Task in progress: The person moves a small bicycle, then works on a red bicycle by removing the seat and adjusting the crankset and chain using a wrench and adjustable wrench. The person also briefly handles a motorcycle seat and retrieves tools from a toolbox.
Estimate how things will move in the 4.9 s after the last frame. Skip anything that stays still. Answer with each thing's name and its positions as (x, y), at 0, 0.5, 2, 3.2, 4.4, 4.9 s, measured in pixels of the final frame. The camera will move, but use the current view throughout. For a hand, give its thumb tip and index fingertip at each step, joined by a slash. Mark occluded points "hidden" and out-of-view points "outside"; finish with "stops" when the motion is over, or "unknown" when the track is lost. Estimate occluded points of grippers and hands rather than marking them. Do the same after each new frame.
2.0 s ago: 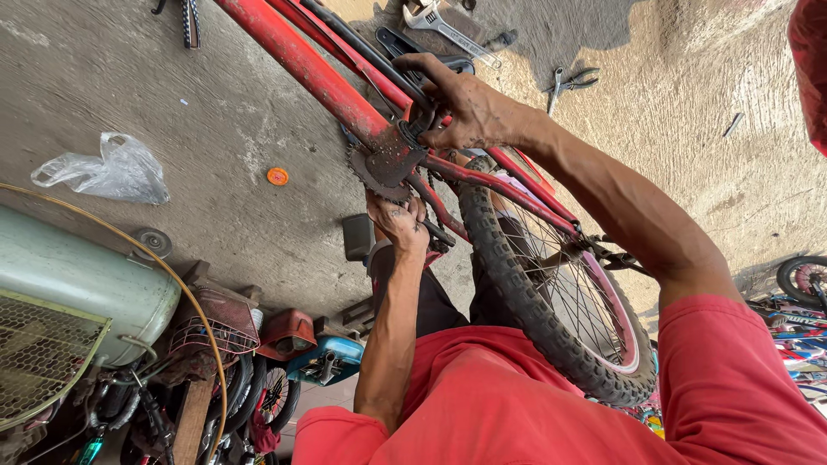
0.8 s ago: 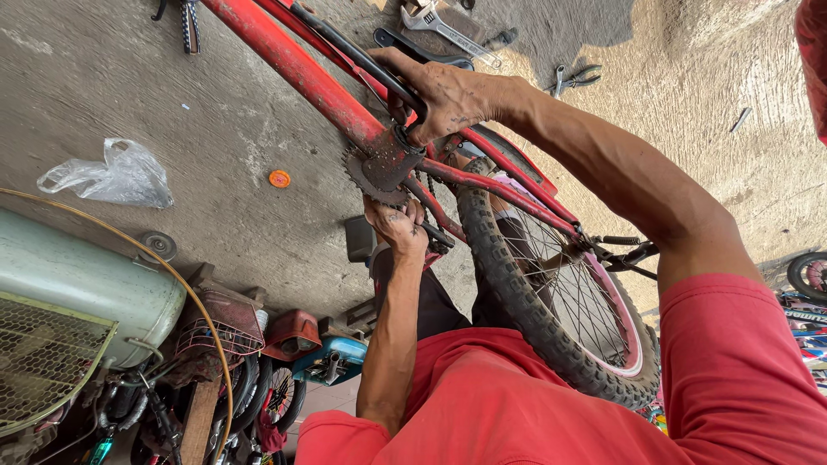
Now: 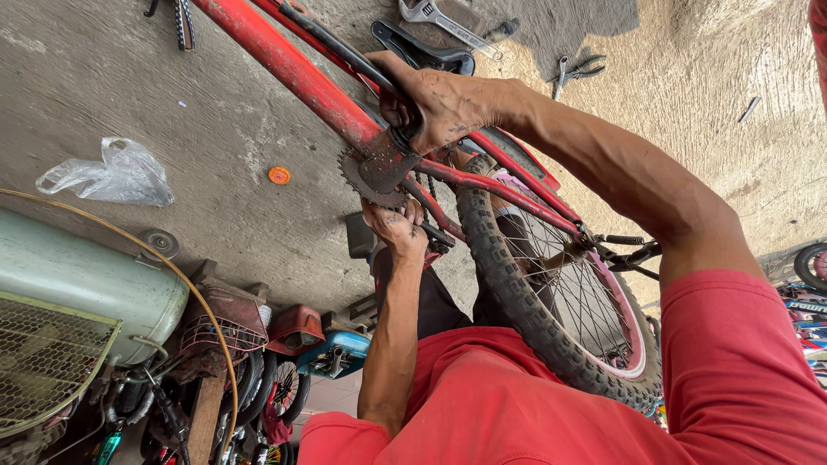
dark one-piece crank with chainring: (377, 176) (377, 175) (366, 178) (368, 174) (364, 184) (364, 191)
left hand: (374, 192)/(393, 193) (372, 190)/(392, 193) (367, 199)/(381, 199) (360, 200)/(374, 198) (348, 204)/(372, 212) (347, 212)/(377, 231)
right hand: (417, 147)/(367, 72) (424, 145)/(357, 60) (426, 145)/(388, 42) (415, 146)/(364, 65) (425, 161)/(364, 69) (420, 176)/(366, 64)

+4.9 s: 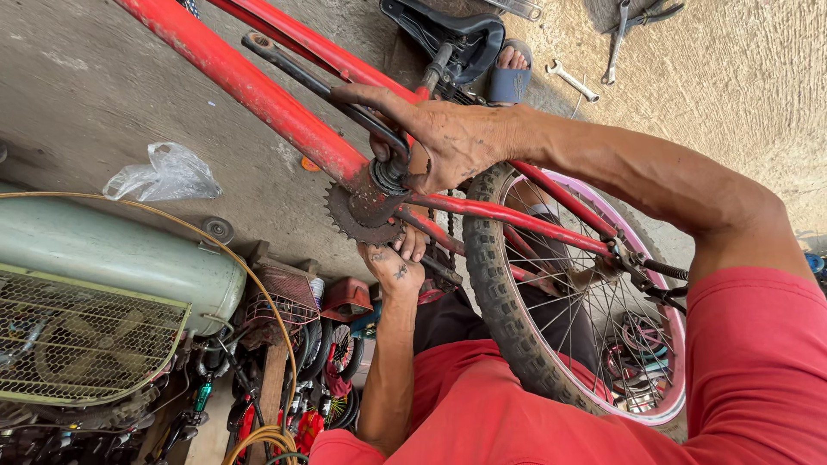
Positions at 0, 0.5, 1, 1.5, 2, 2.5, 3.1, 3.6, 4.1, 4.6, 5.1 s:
dark one-piece crank with chainring: (367, 212) (371, 213) (373, 210) (373, 207) (377, 206) (377, 204) (376, 203) (371, 202) (369, 197) (359, 192) (362, 191)
left hand: (361, 223)/(391, 242) (370, 222)/(395, 239) (373, 220)/(402, 238) (375, 219)/(403, 235) (379, 220)/(407, 234) (390, 219)/(407, 231) (384, 216)/(403, 231) (377, 210)/(399, 227) (367, 206)/(393, 228) (367, 215)/(381, 222) (364, 213)/(383, 216)
right hand: (417, 205)/(345, 88) (415, 187)/(341, 97) (406, 178)/(337, 87) (406, 173)/(327, 73) (405, 172)/(332, 70) (388, 158)/(352, 53) (405, 161)/(359, 55) (406, 167)/(354, 77) (413, 171)/(400, 72) (412, 161)/(391, 108) (403, 166)/(374, 77)

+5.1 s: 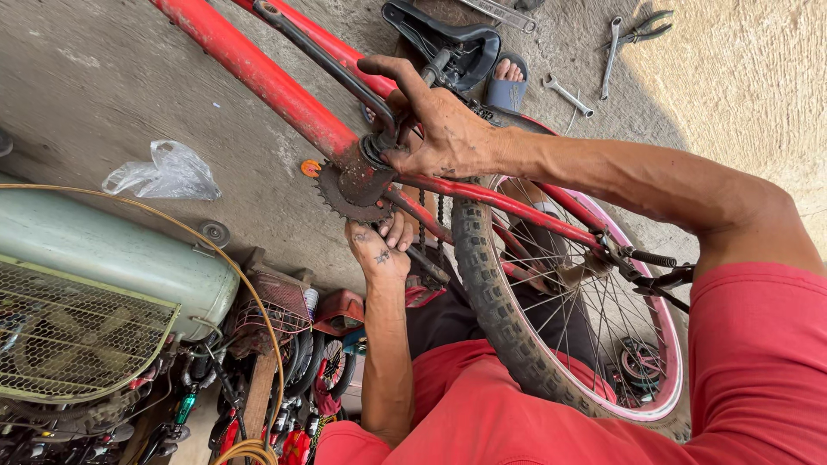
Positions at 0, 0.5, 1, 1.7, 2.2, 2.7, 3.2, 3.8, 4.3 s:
dark one-piece crank with chainring: (357, 189) (358, 189) (366, 188) (381, 178) (381, 177) (375, 180) stops
left hand: (357, 210)/(377, 214) (361, 208)/(376, 206) (375, 206)/(382, 204) (370, 195)/(395, 210) stops
right hand: (395, 154)/(368, 61) (392, 122)/(345, 22) (291, 40)/outside (429, 145)/(421, 65) (401, 151)/(398, 73) (398, 145)/(409, 73) (388, 150)/(387, 69) (383, 142)/(385, 65) (386, 143)/(394, 69)

